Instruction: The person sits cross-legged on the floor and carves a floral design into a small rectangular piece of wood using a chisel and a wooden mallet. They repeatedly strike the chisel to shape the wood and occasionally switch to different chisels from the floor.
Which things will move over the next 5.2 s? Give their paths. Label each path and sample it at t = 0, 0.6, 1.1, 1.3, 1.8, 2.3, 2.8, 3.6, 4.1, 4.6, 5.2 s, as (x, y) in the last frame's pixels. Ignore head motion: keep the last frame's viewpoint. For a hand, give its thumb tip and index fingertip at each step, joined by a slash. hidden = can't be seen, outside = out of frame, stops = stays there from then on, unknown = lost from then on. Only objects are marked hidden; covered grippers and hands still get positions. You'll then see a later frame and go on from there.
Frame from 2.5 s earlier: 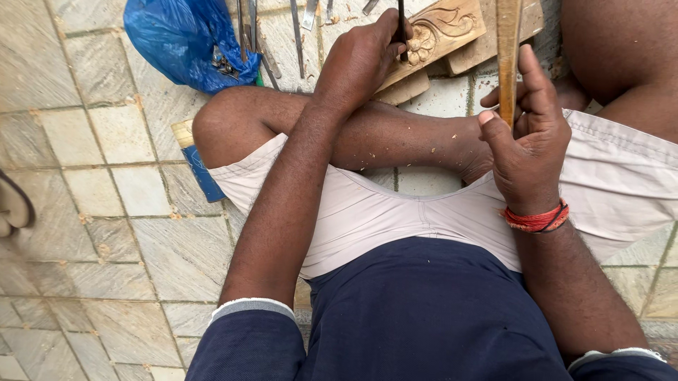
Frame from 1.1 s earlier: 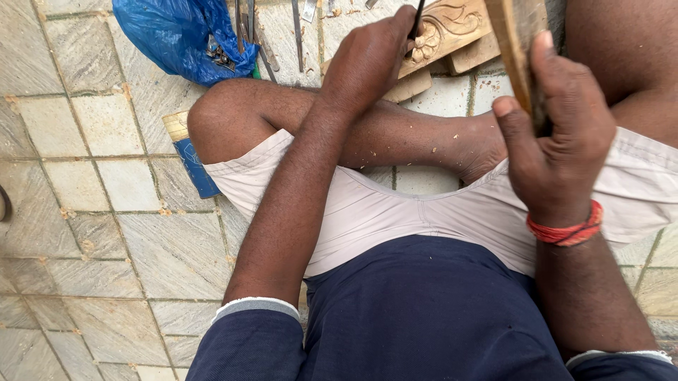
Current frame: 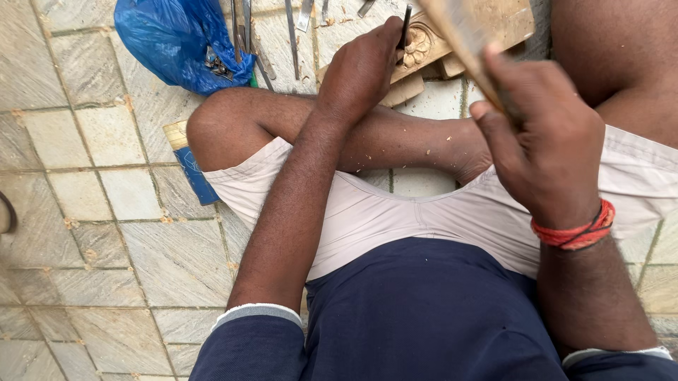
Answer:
flat wooden mallet stick: (466, 44) (525, 48) (565, 45) (556, 47) (550, 46) (546, 49) (343, 74) (295, 152) (310, 121) (325, 106) (302, 130)
dark flat-bladed metal chisel: (405, 29) (395, 28) (381, 34) (357, 22) (377, 35) (366, 65) (381, 67) (367, 83) stops
left hand: (393, 49)/(395, 33) (406, 37)/(395, 32) (397, 47)/(388, 42) (382, 32)/(373, 30) (397, 44)/(387, 42) (386, 58)/(383, 55) (372, 66)/(368, 52) (379, 71)/(377, 57) (380, 74)/(381, 60) (379, 66)/(377, 52) (377, 72)/(376, 55)
right hand: (482, 106)/(496, 68) (510, 94)/(544, 44) (545, 75)/(576, 35) (539, 77)/(570, 37) (530, 77)/(562, 37) (528, 82)/(558, 40) (412, 171)/(422, 133) (366, 199)/(351, 171) (381, 169)/(362, 143) (374, 169)/(370, 136) (370, 181)/(357, 155)

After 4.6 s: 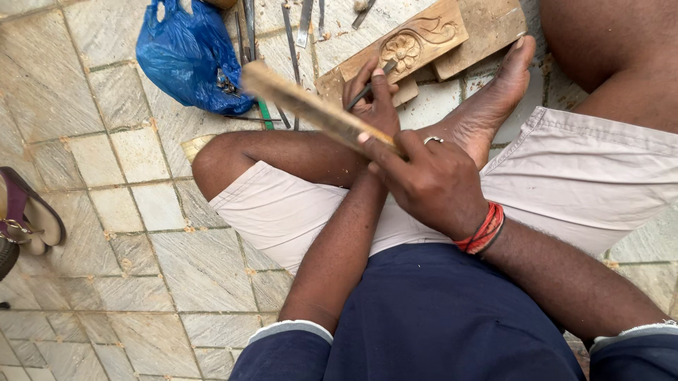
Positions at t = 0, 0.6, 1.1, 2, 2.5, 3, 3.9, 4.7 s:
flat wooden mallet stick: (321, 112) (300, 136) (327, 104) (331, 106) (308, 121) (306, 117) (323, 94) (342, 78)
dark flat-bladed metal chisel: (370, 86) (366, 86) (371, 85) (374, 87) (370, 84) (369, 86) (372, 82) (381, 73)
right hand: (372, 168)/(366, 137) (368, 180)/(352, 156) (372, 159)/(364, 125) (376, 159)/(366, 132) (371, 173)/(360, 146) (373, 169)/(360, 143) (386, 158)/(373, 126) (389, 149)/(385, 119)

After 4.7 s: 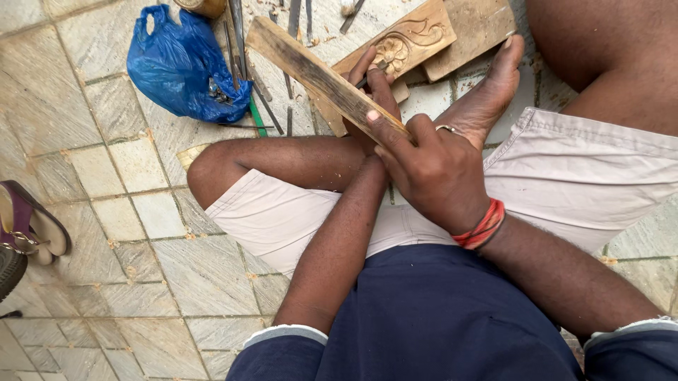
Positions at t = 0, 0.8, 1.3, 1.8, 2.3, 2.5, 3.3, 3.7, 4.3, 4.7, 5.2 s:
flat wooden mallet stick: (328, 83) (284, 108) (328, 72) (524, 39) (507, 41) (507, 25) (508, 26) (507, 34) (502, 34) (488, 37) (439, 54)
dark flat-bladed metal chisel: (370, 75) (363, 73) (357, 78) (350, 83) (338, 87) (318, 73) (328, 71) (355, 73) (376, 37) (379, 38) (383, 39)
left hand: (371, 68)/(368, 50) (377, 65)/(377, 51) (377, 77)/(358, 50) (358, 68)/(355, 56) (349, 73)/(343, 62) (332, 61)/(325, 47) (346, 62)/(339, 49) (374, 74)/(364, 66) (381, 54)/(381, 32) (380, 49)/(382, 34) (383, 55)/(381, 44)
right hand: (378, 151)/(372, 122) (379, 156)/(363, 127) (386, 159)/(392, 108) (508, 73)/(533, 27) (505, 65)/(502, 38) (501, 68)/(501, 36) (499, 70)/(501, 44) (498, 69)/(504, 41) (491, 73)/(505, 36) (479, 85)/(503, 36) (435, 101)/(442, 68)

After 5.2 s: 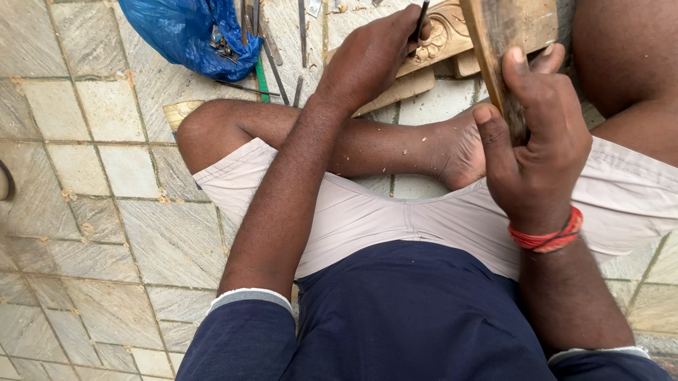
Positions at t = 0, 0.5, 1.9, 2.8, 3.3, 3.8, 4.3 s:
flat wooden mallet stick: (496, 53) (539, 36) (529, 47) (435, 33) (528, 54) (542, 45) (562, 34)
dark flat-bladed metal chisel: (420, 23) (393, 35) (390, 44) (403, 52) (402, 50) (396, 57) (324, 40)
left hand: (415, 42)/(416, 29) (399, 38)/(393, 25) (406, 49)/(400, 42) (405, 59)/(404, 36) (411, 53)/(411, 44) (414, 52)/(411, 51) (348, 34)/(320, 8)
right hand: (476, 104)/(496, 69) (527, 82)/(555, 37) (510, 88)/(549, 33) (447, 115)/(470, 68) (504, 89)/(543, 40) (529, 80)/(558, 31) (543, 79)/(569, 32)

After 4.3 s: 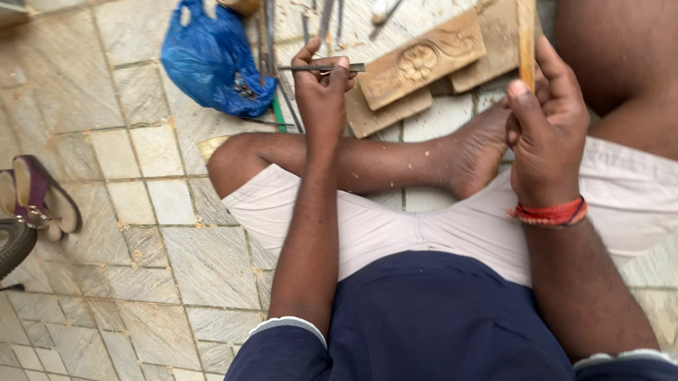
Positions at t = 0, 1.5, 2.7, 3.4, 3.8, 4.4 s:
flat wooden mallet stick: (527, 44) (530, 30) (481, 58) (470, 53) (435, 54) (438, 51)
slim dark metal chisel: (387, 18) (347, 30) (398, 51) (404, 48) (400, 48) (393, 51)
left hand: (342, 61)/(317, 42) (364, 56)/(352, 40) (410, 57)/(398, 47) (412, 60)/(403, 43) (411, 60)/(399, 43) (409, 59)/(394, 43)
right hand: (514, 84)/(535, 42) (518, 83)/(541, 40) (475, 87)/(486, 44) (475, 81)/(464, 42) (446, 74)/(446, 46) (457, 75)/(445, 46)

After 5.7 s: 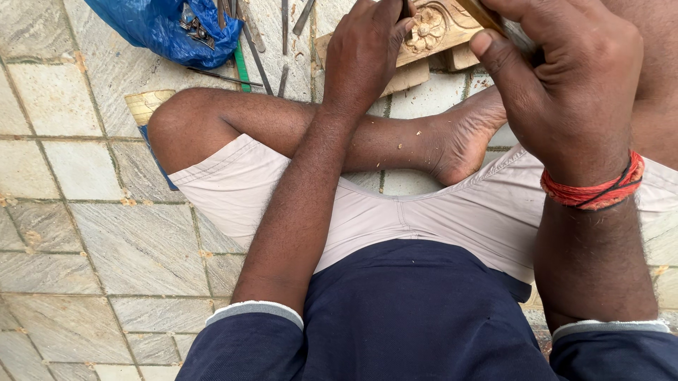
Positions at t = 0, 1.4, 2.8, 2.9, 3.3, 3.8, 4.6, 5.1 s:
flat wooden mallet stick: (487, 16) (524, 40) (537, 42) (567, 40) (568, 42) (575, 39) (558, 38) (568, 39)
slim dark metal chisel: (407, 13) (390, 31) (480, 23) (481, 26) (478, 33) (478, 38) (474, 21) (469, 21)
left hand: (413, 25)/outside outside/(401, 2) (505, 9)/(504, 2) (507, 14)/(504, 2) (505, 13)/(507, 5) (520, 22)/(510, 25) (504, 6)/outside (502, 5)/outside
right hand: (493, 56)/(493, 15) (536, 95)/(550, 59) (550, 84)/(578, 50) (544, 86)/(573, 52) (534, 104)/(564, 70) (549, 100)/(581, 63) (536, 93)/(561, 61) (539, 89)/(565, 58)

